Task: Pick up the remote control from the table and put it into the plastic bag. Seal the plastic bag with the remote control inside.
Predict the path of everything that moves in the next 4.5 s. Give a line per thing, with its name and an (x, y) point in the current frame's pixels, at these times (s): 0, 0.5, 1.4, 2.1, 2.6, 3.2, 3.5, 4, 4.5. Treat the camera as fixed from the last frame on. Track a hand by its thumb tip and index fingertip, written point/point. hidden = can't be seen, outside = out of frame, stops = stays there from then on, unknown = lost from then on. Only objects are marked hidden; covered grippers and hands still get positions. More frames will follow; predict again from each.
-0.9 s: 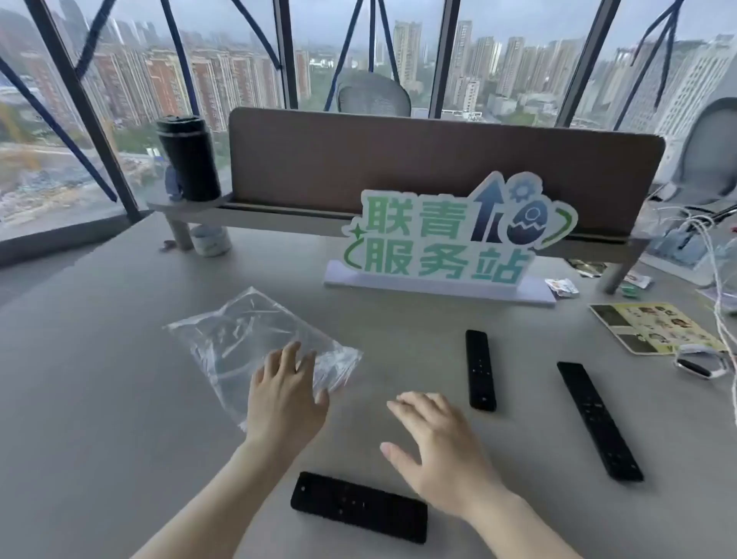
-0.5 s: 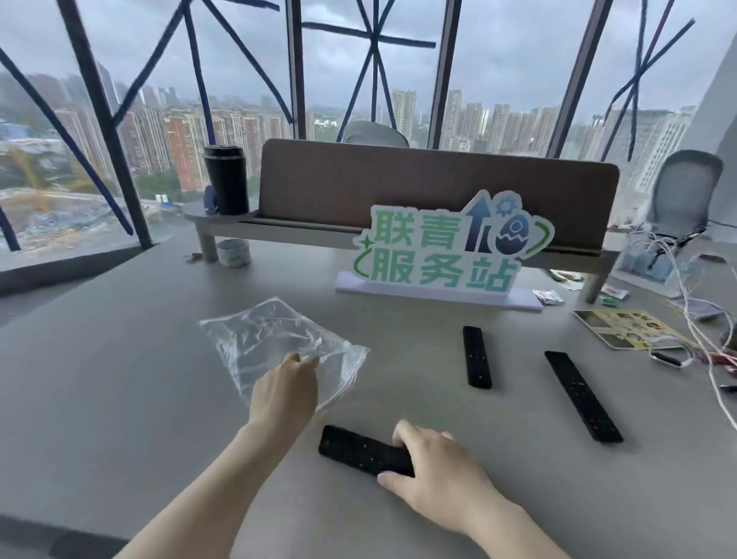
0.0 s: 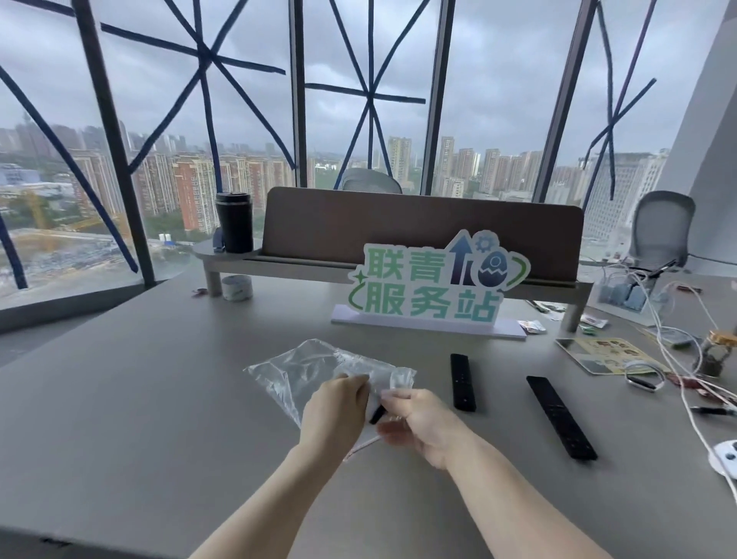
clear plastic zip bag: (326, 388) (340, 391) (392, 393) (388, 401) (377, 404) (373, 406) (402, 356) (427, 415) (453, 414)
black remote control: (375, 414) (431, 420) (431, 420) (431, 420) (431, 420) (360, 429) (377, 406) (401, 479) (427, 475)
black remote control: (462, 382) (463, 379) (461, 425) (461, 425) (461, 425) (407, 443) (434, 421) (473, 522) (500, 521)
long black remote control: (561, 416) (561, 416) (561, 416) (549, 431) (396, 407) (378, 414) (393, 399) (418, 470) (441, 474)
left hand: (362, 385)/(361, 402) (367, 395)/(379, 385) (440, 384)/(446, 378) (410, 396)/(390, 424) (377, 408)/(386, 404) (324, 421)/(340, 402) (340, 268)/(342, 264) (342, 310)/(350, 307) (425, 286)/(425, 286)
right hand: (381, 401)/(373, 407) (453, 381)/(472, 399) (488, 422)/(477, 430) (564, 444)/(569, 465) (458, 451)/(443, 455) (443, 407)/(430, 410) (472, 277)/(463, 274) (506, 305)/(517, 323) (436, 287)/(440, 290)

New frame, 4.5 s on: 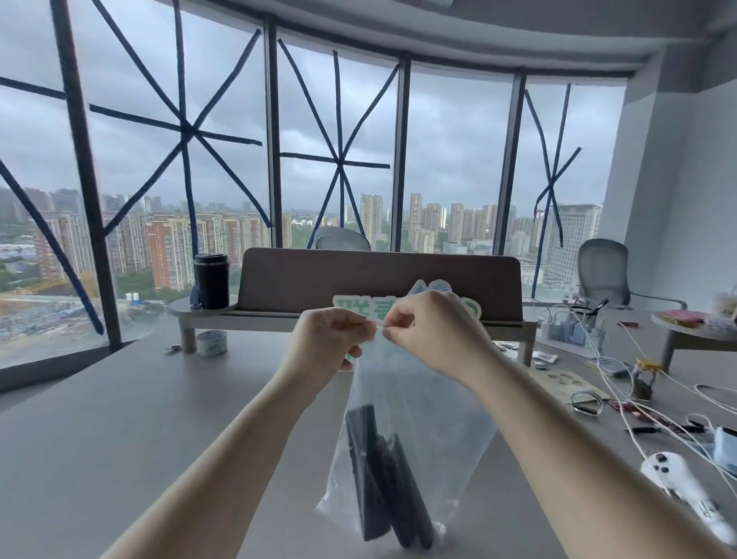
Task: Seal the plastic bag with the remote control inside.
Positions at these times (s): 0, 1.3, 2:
clear plastic zip bag: (403, 438) (356, 420) (285, 405)
black remote control: (366, 473) (310, 457) (243, 437)
black remote control: (411, 491) (355, 477) (280, 442)
long black remote control: (391, 489) (337, 472) (280, 459)
left hand: (373, 329)/(373, 329) (297, 324)/(301, 326) (228, 321)/(234, 317)
right hand: (380, 328)/(384, 331) (428, 342)/(431, 354) (345, 310)/(351, 322)

